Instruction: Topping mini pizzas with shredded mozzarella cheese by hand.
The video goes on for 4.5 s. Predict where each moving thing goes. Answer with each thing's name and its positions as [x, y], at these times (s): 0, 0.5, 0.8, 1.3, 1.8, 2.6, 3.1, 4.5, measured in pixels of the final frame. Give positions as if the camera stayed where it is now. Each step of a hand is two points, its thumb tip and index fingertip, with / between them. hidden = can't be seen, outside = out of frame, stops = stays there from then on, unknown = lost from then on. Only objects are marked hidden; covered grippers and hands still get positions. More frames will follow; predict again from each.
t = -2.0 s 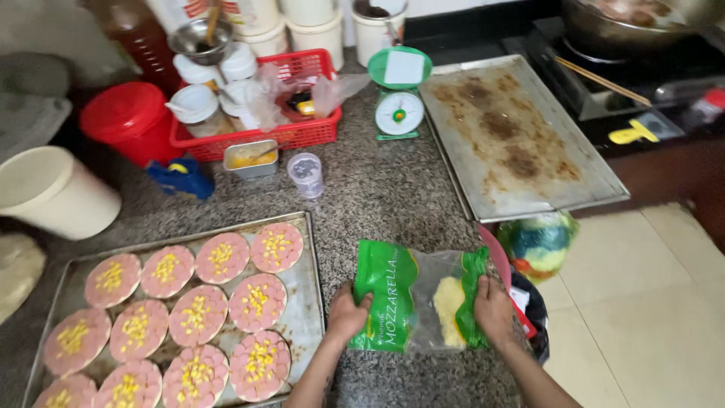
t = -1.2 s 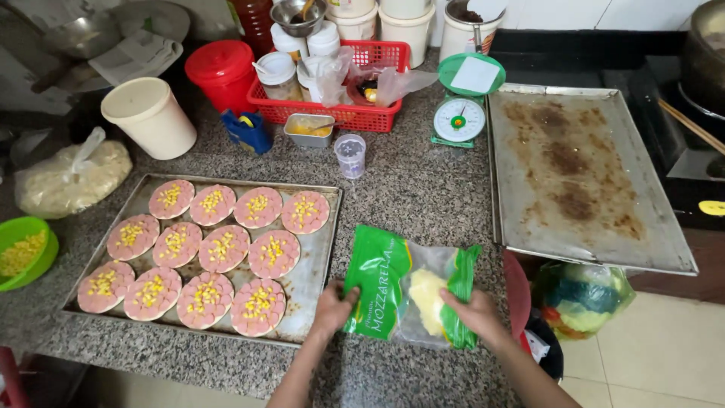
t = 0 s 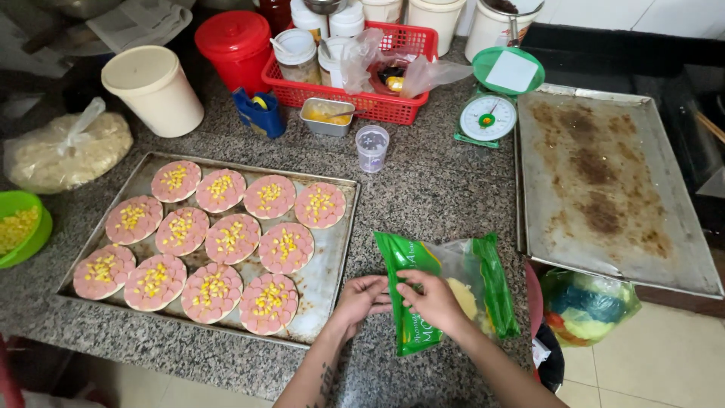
green mozzarella bag: [447, 290] [448, 291] [455, 293] [451, 282] [454, 282] [437, 278] stops
left hand: [385, 282]/[392, 282] [394, 286]/[397, 281] [403, 289]/[402, 291] [387, 277]/[381, 273] [422, 307]/[421, 291] [402, 305]/[399, 287] [406, 290]/[395, 279] [376, 273]/[378, 271]
right hand: [400, 291]/[398, 277] [401, 293]/[402, 277] [410, 301]/[412, 299] [469, 276]/[468, 283] [458, 281]/[460, 286] [413, 296]/[423, 271] [413, 285]/[433, 272] [414, 286]/[433, 270]

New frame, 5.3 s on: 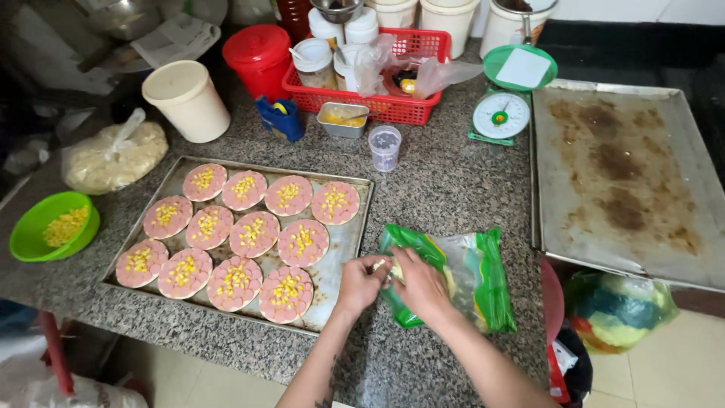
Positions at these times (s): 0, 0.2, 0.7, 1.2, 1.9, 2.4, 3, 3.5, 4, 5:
green mozzarella bag: [449, 278] [448, 274] [433, 270] [390, 243] hidden hidden hidden hidden hidden hidden
pinch of shredded mozzarella: [383, 267] [381, 261] [346, 256] [234, 232] [196, 176] [206, 177] [200, 171] [208, 173] [202, 174] [202, 177]
left hand: [387, 266]/[390, 260] [382, 261]/[385, 258] [346, 254]/[347, 249] [238, 230]/[242, 225] [194, 173]/[198, 167] [186, 167]/[193, 168] [188, 173]/[193, 170] [194, 174]/[198, 171] [187, 167]/[196, 162] [184, 166]/[191, 165]
right hand: [395, 279]/[392, 250] [396, 272]/[387, 258] [379, 268]/[373, 255] [215, 205]/[238, 215] [195, 175]/[205, 176] [214, 173]/[225, 174] [214, 173]/[212, 172] [216, 188]/[217, 177] [202, 177]/[220, 172] [214, 176]/[222, 174]

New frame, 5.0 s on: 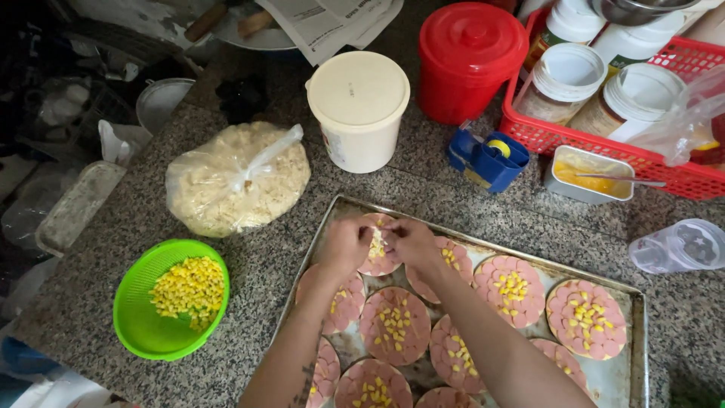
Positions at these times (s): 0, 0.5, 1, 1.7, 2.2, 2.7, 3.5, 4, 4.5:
left hand: [367, 232]/[375, 230] [364, 235]/[376, 232] [368, 233]/[376, 228] [374, 231]/[380, 231] [370, 232]/[373, 227] [362, 241]/[368, 239] [363, 242]/[373, 235] [335, 276]/[341, 271] [305, 292]/[314, 286]
right hand: [383, 234]/[388, 227] [390, 234]/[392, 226] [388, 235]/[390, 228] [399, 227]/[400, 222] [389, 229]/[392, 221] [394, 232]/[392, 228] [397, 229]/[394, 228] [347, 270]/[351, 259] [335, 290]/[329, 280]

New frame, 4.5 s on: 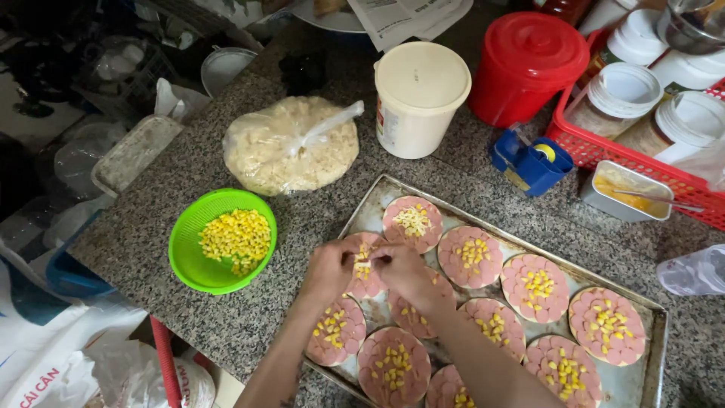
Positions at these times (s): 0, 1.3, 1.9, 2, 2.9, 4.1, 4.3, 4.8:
left hand: [353, 259]/[361, 256] [352, 283]/[371, 245] [366, 278]/[384, 241] [367, 271]/[375, 236] outside outside outside outside
right hand: [373, 266]/[368, 257] [398, 229]/[378, 236] [399, 222]/[387, 231] [396, 220]/[377, 232] outside outside outside outside

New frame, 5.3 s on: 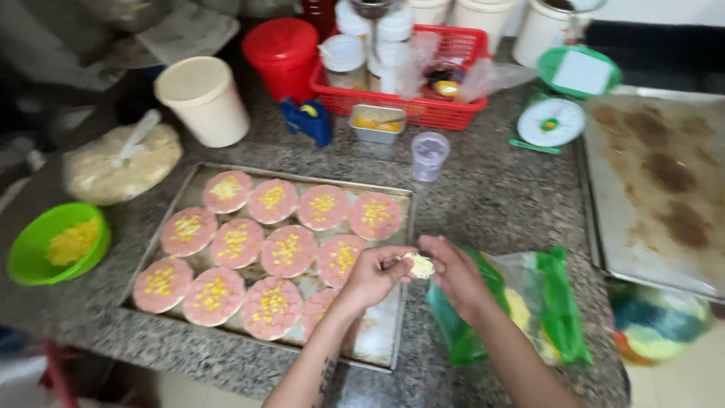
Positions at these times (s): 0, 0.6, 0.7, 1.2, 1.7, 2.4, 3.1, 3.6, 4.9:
clump of shredded mozzarella: [419, 266] [208, 237] [194, 232] [182, 225] [190, 225] [178, 225] [185, 224] [184, 219] [182, 218]
left hand: [408, 262]/[413, 250] [200, 237]/[204, 228] [179, 229]/[184, 220] [159, 219]/[166, 215] [160, 228]/[169, 226] [157, 216]/[165, 210] [161, 221]/[170, 214] [165, 232]/[173, 233] [162, 216]/[171, 213]
right hand: [435, 238]/[437, 236] [198, 216]/[208, 223] [185, 214]/[198, 222] [199, 231]/[209, 223] [205, 217]/[212, 220] [188, 220]/[199, 221] [196, 222]/[199, 220] [193, 218]/[193, 213] [196, 219]/[202, 215]

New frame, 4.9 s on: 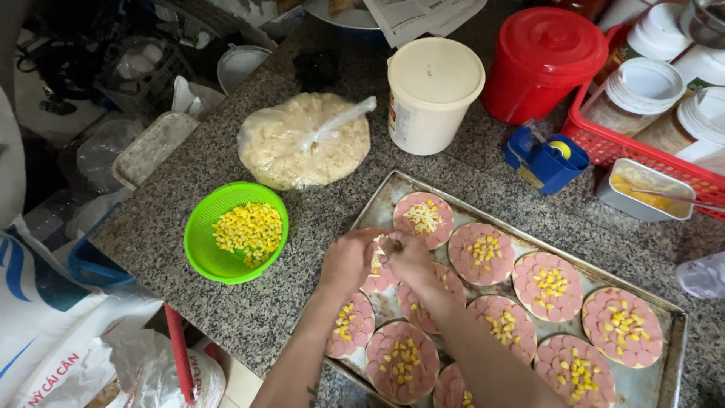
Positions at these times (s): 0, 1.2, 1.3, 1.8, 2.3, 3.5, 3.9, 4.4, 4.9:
clump of shredded mozzarella: [379, 246] [375, 252] [373, 252] [377, 252] [375, 254] [355, 295] [349, 320] [349, 313] [342, 312]
left hand: [375, 248]/[380, 244] [366, 250]/[372, 246] [364, 252]/[369, 249] [369, 244]/[372, 243] [361, 250]/[371, 247] [349, 310]/[355, 290] [340, 320]/[346, 315] [339, 319]/[345, 315] [348, 328]/[351, 307]
right hand: [386, 246]/[388, 239] [388, 254]/[385, 240] [389, 253]/[382, 238] [384, 252]/[386, 240] [379, 252]/[382, 241] [369, 281]/[358, 285] [355, 301]/[355, 293] [351, 294]/[353, 295] [353, 302]/[352, 301]

